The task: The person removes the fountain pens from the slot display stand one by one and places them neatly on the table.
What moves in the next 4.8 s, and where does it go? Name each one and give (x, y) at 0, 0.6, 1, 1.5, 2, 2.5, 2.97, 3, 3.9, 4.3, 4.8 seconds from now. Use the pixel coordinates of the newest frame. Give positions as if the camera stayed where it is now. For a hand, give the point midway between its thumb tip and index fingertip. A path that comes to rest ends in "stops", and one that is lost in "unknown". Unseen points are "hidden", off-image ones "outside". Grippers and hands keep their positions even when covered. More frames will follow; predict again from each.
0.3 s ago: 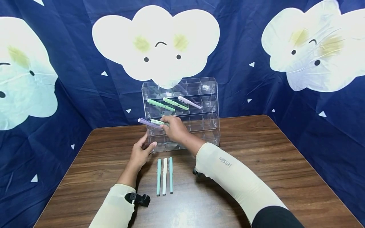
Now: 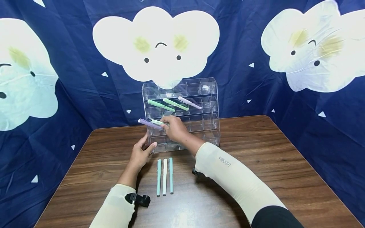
pale cream-green fountain pen: (163, 124) (162, 119) (162, 116) (165, 126) (170, 137) (174, 151) (174, 156) (174, 157) (178, 169) (176, 172) (177, 174)
right hand: (155, 124) (155, 120) (154, 116) (157, 126) (161, 137) (163, 138) (165, 145) (166, 146) (169, 159) (169, 162) (169, 164)

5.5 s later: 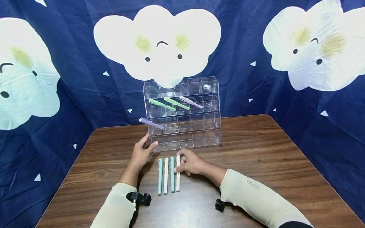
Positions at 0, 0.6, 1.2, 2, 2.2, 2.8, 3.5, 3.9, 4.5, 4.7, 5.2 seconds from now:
right hand: (170, 164) (169, 163) (169, 164) (169, 160) (168, 158) (165, 152) (156, 129) (151, 123) (146, 123) (145, 123) (144, 125)

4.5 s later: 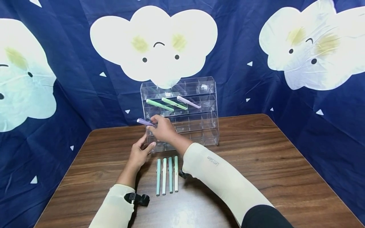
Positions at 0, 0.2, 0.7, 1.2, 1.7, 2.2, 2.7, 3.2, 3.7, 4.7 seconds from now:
purple fountain pen: (149, 124) (150, 124) (150, 124) (150, 122) (151, 122) (151, 115) (149, 118) (155, 133) (168, 144) (181, 162)
right hand: (143, 123) (143, 124) (142, 126) (143, 125) (144, 123) (143, 117) (143, 120) (147, 135) (155, 134) (170, 149)

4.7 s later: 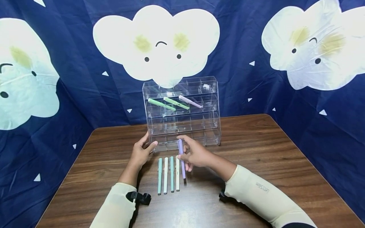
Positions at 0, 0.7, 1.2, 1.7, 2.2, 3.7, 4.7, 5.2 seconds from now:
purple fountain pen: (182, 161) (183, 165) (184, 168) (184, 171) stops
right hand: (172, 148) (175, 155) (175, 159) (175, 162) (174, 163) (174, 162) (177, 159) (179, 156)

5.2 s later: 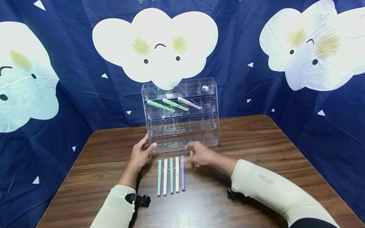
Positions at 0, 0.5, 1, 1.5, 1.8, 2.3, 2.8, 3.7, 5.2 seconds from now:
pale lilac fountain pen: (190, 103) (190, 103) (190, 103) (190, 103) (190, 103) (189, 103) (189, 103) (189, 94) (191, 112)
right hand: (179, 157) (179, 138) (180, 113) (184, 100) (184, 101) (182, 103) (181, 103) (182, 93) (183, 100)

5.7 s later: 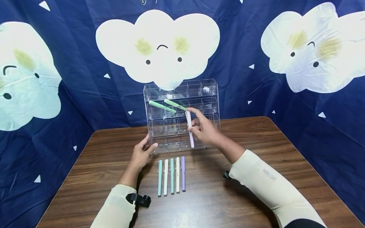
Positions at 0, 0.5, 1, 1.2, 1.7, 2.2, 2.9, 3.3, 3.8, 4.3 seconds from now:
pale lilac fountain pen: (190, 129) (190, 144) (192, 156) (191, 163) (191, 168) (191, 172) stops
right hand: (182, 119) (183, 135) (185, 147) (184, 153) (184, 159) (184, 163) (182, 164) (182, 164) (183, 164) (185, 159)

